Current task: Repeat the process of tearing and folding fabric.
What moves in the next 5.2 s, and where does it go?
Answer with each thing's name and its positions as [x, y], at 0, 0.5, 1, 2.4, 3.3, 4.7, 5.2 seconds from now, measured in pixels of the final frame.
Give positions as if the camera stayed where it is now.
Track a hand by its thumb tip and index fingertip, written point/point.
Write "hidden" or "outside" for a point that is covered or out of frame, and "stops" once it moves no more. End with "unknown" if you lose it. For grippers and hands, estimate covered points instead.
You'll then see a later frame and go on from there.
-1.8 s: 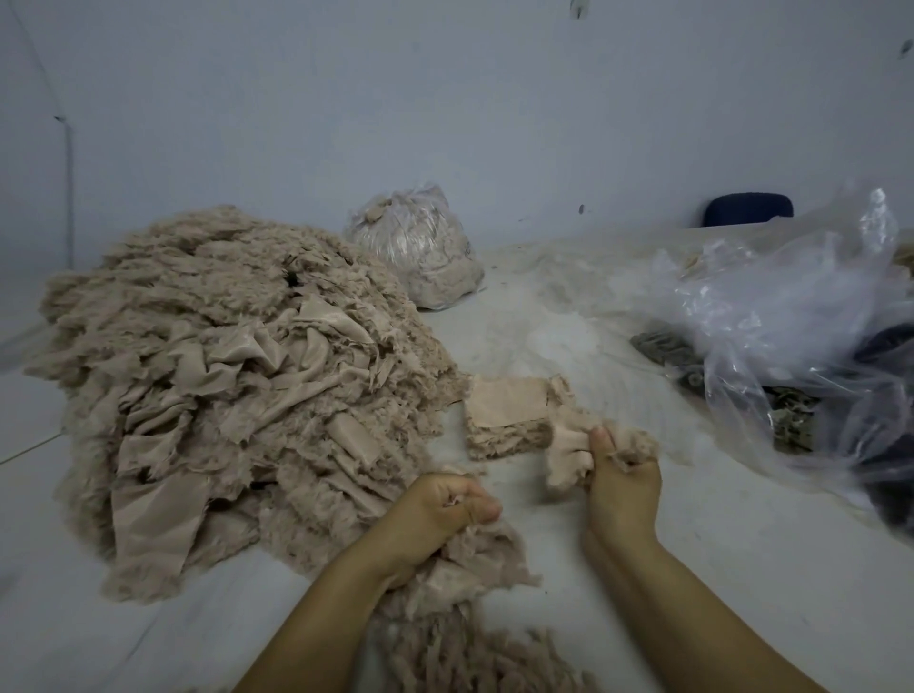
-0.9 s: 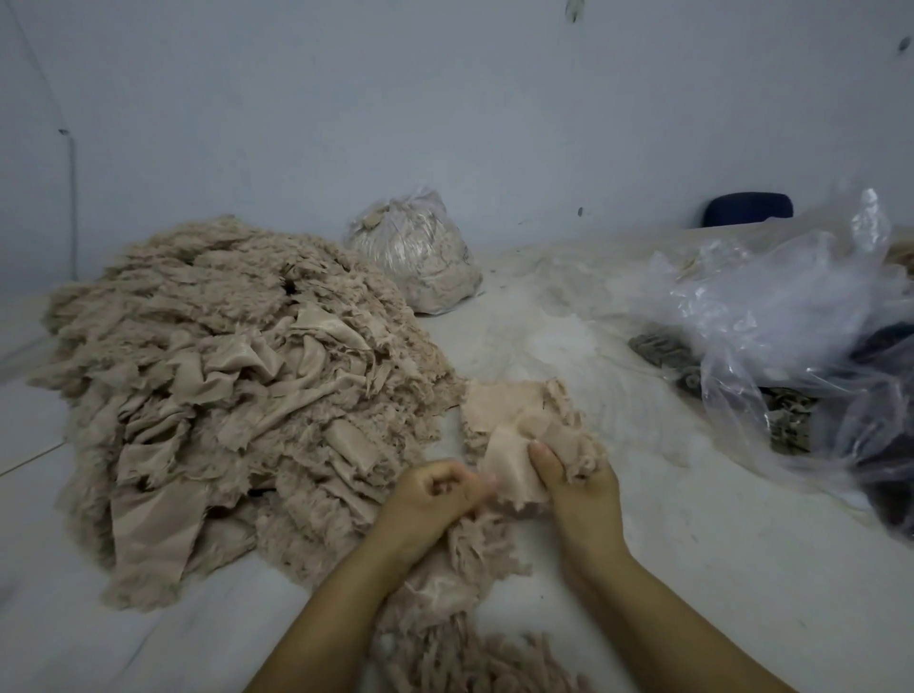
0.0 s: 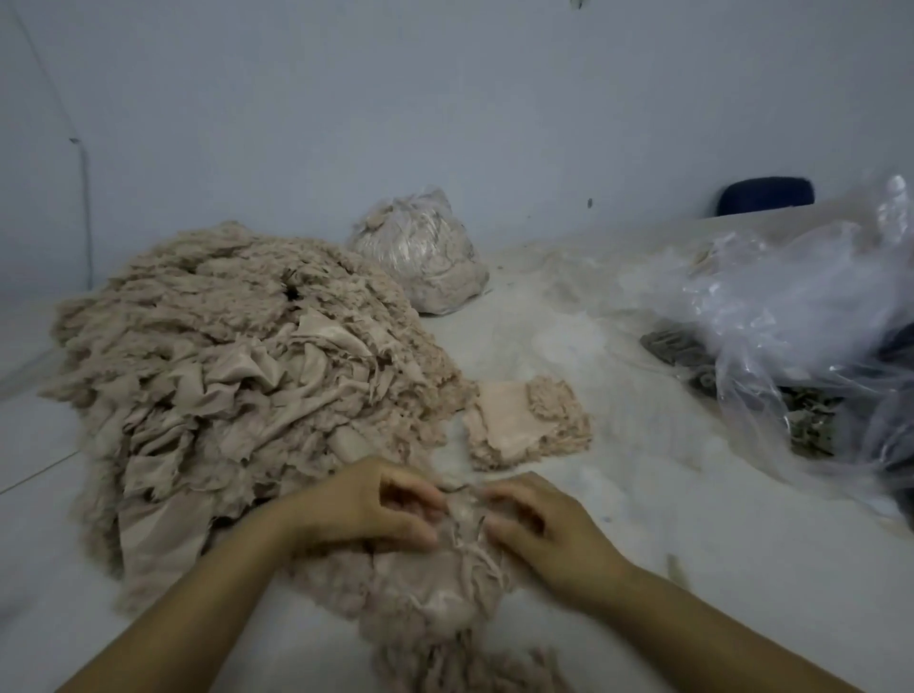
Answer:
beige frayed fabric piece: [436, 564] [406, 618] [439, 541] [456, 523] [469, 534] [506, 550] [542, 540]
beige frayed fabric piece: hidden hidden hidden hidden hidden [457, 562] [439, 516]
left hand: [445, 539]/[459, 508] [442, 550]/[442, 554] [440, 491]/[437, 499] [476, 497]/[472, 505] [464, 499]/[474, 489] [463, 519]/[448, 537] [428, 478]/[443, 467]
right hand: [481, 514]/[472, 508] [430, 558]/[441, 535] [471, 483]/[482, 507] [467, 483]/[478, 462] [471, 478]/[467, 484] [503, 474]/[503, 475] [477, 491]/[470, 519]

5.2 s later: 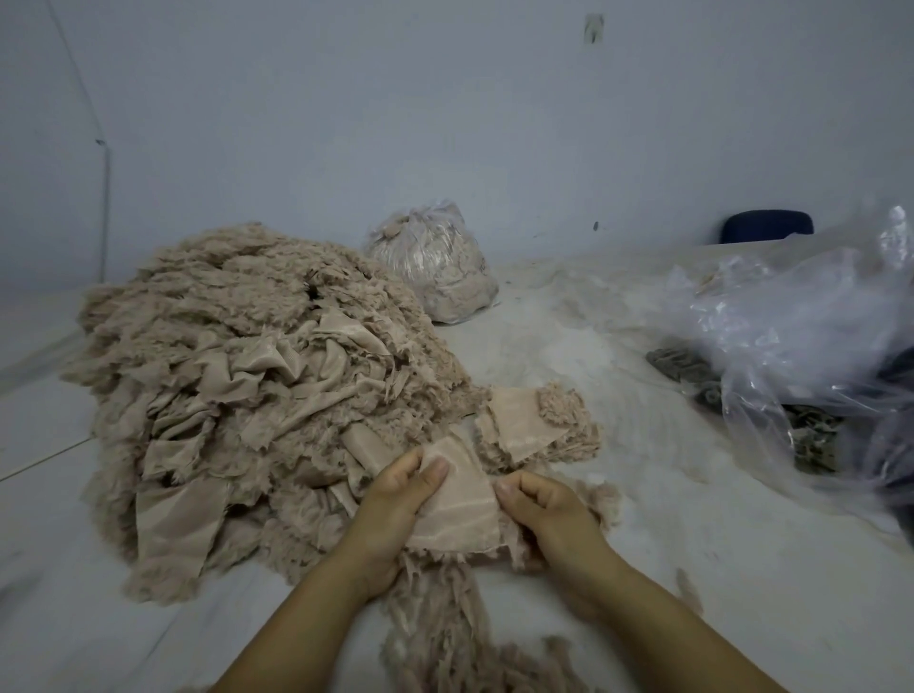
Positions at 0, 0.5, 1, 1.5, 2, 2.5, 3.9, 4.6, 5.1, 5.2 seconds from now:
beige frayed fabric piece: [457, 503] [414, 500] [475, 532] [522, 503] [527, 496] [551, 489] [532, 527] [591, 506] hidden hidden
beige frayed fabric piece: hidden hidden hidden hidden hidden hidden [383, 478] [470, 559] [472, 556] [487, 558]
left hand: [448, 465]/[461, 457] [384, 448]/[400, 432] [490, 492]/[491, 510] [486, 494]/[499, 511] [456, 460]/[472, 476] [405, 442]/[415, 445] [363, 463]/[376, 461] [450, 480]/[452, 461] [463, 463]/[473, 481] [491, 488]/[499, 495]
right hand: [494, 481]/[487, 508] [464, 567]/[484, 583] [472, 494]/[506, 506] [561, 446]/[542, 464] [584, 436]/[567, 456] [591, 428]/[569, 441] [530, 513]/[533, 514] [464, 499]/[463, 489] [482, 477]/[494, 498] [484, 477]/[506, 493]

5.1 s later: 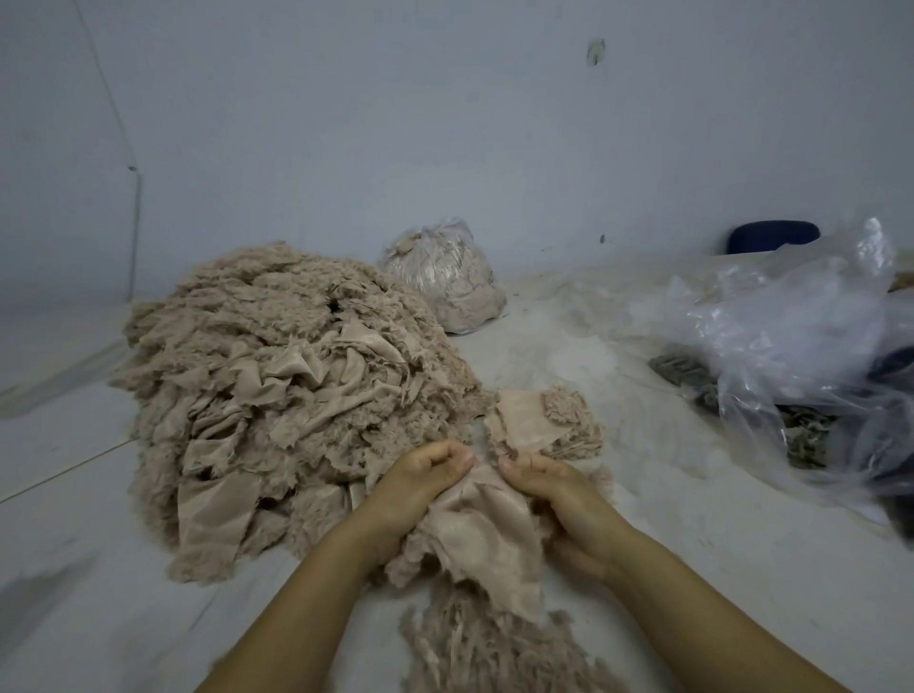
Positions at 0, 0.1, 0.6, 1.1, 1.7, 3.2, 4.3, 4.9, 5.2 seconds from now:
beige frayed fabric piece: [483, 536] [497, 537] [429, 469] [472, 502] [489, 510] [496, 515] [516, 471] [516, 468] [543, 479]
beige frayed fabric piece: hidden hidden hidden hidden hidden hidden [435, 558] [446, 558] [467, 569]
left hand: [474, 454]/[483, 470] [499, 475]/[506, 483] [409, 426]/[431, 426] [459, 442]/[475, 455] [481, 451]/[498, 484] [483, 486]/[475, 491] [468, 462]/[485, 489] [476, 480]/[482, 469] [511, 498]/[516, 499]
right hand: [491, 465]/[502, 485] [493, 465]/[513, 480] [491, 472]/[487, 479] [471, 460]/[472, 466] [503, 440]/[509, 470] [510, 452]/[528, 483] [566, 427]/[550, 446] [571, 427]/[559, 446] [576, 431]/[575, 456]

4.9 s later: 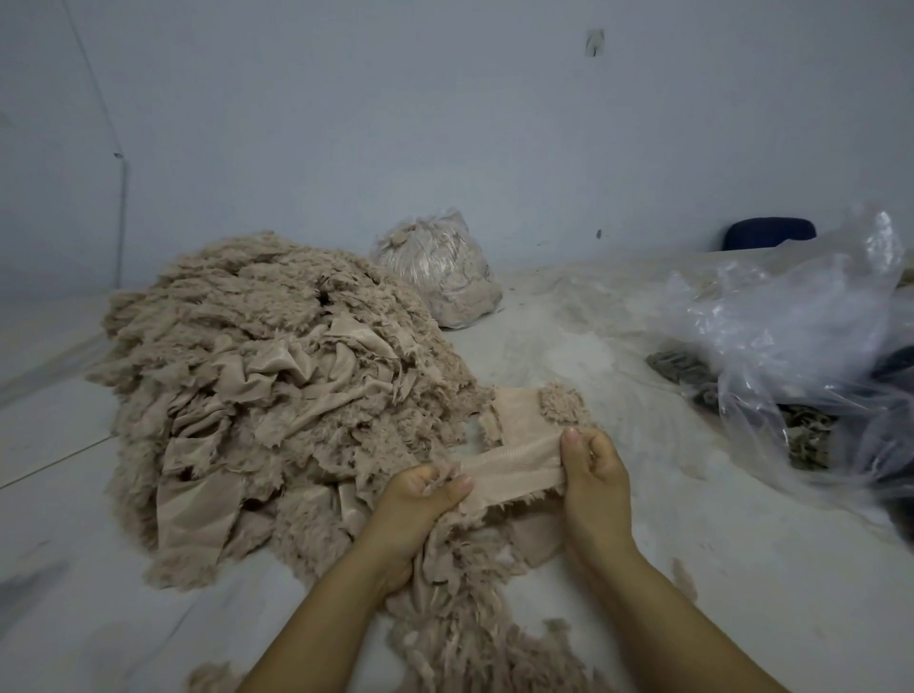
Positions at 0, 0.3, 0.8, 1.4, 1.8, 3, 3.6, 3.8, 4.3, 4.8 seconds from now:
beige frayed fabric piece: [511, 473] [540, 484] [576, 494] [576, 494] [576, 494] [576, 494] [576, 494] [576, 494] hidden hidden
beige frayed fabric piece: [437, 564] [465, 577] [466, 532] [462, 530] [449, 544] [456, 528] [461, 520] [462, 492] [511, 489] [518, 488]
left hand: [469, 483]/[475, 471] [506, 501]/[511, 503] [455, 419]/[476, 440] [461, 465]/[458, 456] [467, 463]/[472, 470] [448, 447]/[453, 484] [387, 434]/[390, 468] [467, 469]/[467, 507] [440, 443]/[411, 507] [512, 487]/[490, 447]
right hand: [568, 428]/[556, 448] [574, 431]/[572, 457] [489, 457]/[489, 476] [451, 479]/[468, 490] [451, 491]/[456, 499] [478, 452]/[470, 471] [473, 462]/[487, 487] [484, 448]/[481, 464] [535, 447]/[519, 448] [496, 444]/[491, 459]

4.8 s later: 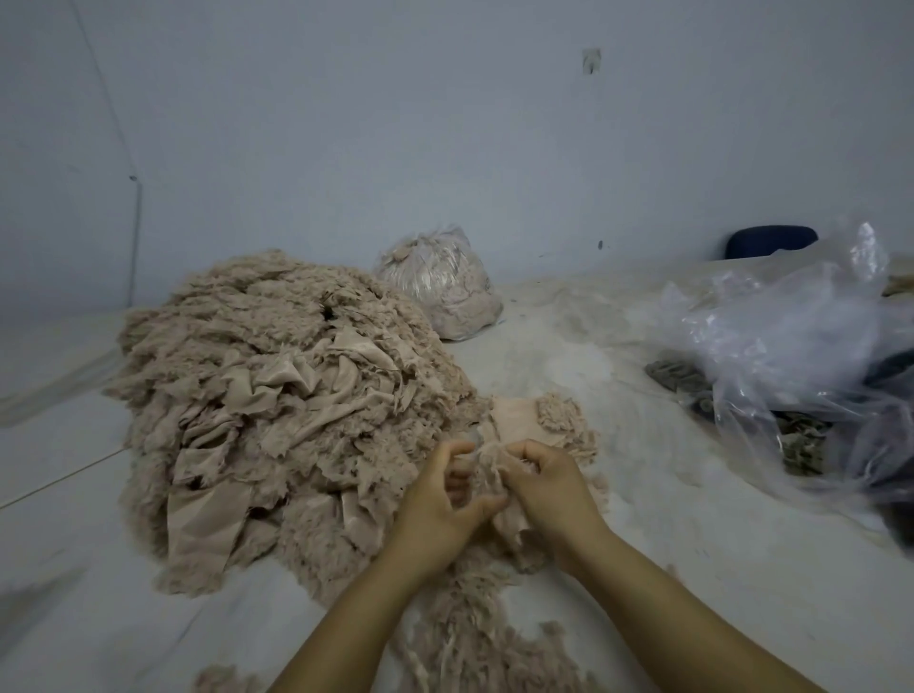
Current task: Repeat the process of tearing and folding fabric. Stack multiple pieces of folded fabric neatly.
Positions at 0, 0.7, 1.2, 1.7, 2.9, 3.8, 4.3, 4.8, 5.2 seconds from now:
beige frayed fabric piece: [503, 489] [554, 509] [531, 532] stops
beige frayed fabric piece: hidden hidden [428, 534] [406, 557] [399, 562] [441, 583] [406, 610] [376, 608] [371, 553]
left hand: [508, 493]/[486, 454] [457, 448]/[471, 475] [392, 500]/[400, 508] [429, 549]/[433, 552] [369, 496]/[359, 507] [424, 499]/[415, 516] [441, 513]/[441, 539] [420, 504]/[435, 523] [401, 455]/[418, 479]
right hand: [493, 452]/[487, 466] [574, 443]/[568, 447] [478, 491]/[469, 495] [428, 518]/[429, 510] [442, 481]/[439, 493] [499, 452]/[487, 467] [481, 448]/[467, 457] [427, 487]/[431, 517] [450, 459]/[439, 490]

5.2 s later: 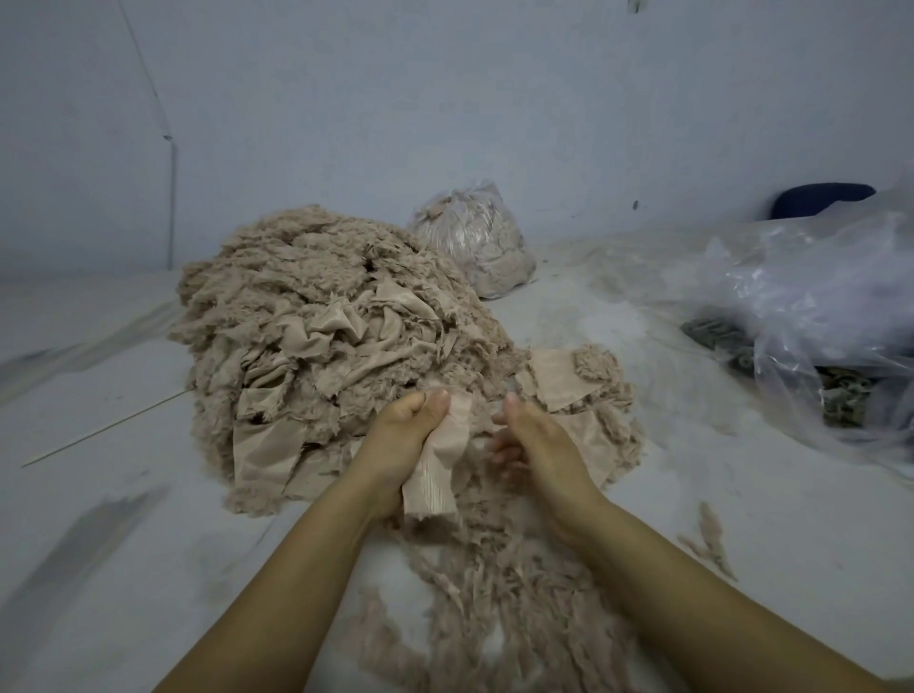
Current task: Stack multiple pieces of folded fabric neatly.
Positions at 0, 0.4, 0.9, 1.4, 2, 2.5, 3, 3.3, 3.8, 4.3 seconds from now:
beige frayed fabric piece: [440, 460] [436, 448] [451, 446] [486, 497] [589, 442] [598, 435] stops
beige frayed fabric piece: hidden hidden hidden hidden [442, 469] [415, 498] [464, 471] [489, 471] [506, 441] [491, 473]
left hand: [449, 393]/[463, 416] [407, 375]/[424, 390] [428, 370]/[443, 392] [510, 427]/[513, 442] [462, 411]/[461, 415] [424, 458]/[420, 465] [415, 416]/[407, 384] [385, 430]/[404, 423] [486, 402]/[493, 426] [496, 412]/[505, 433]
right hand: [496, 397]/[484, 426] [472, 506]/[497, 509] [469, 491]/[470, 493] [494, 429]/[504, 441] [626, 409]/[636, 401] [426, 469]/[435, 451] [465, 451]/[488, 439] [488, 451]/[510, 425] [489, 417]/[489, 423] [496, 424]/[506, 443]

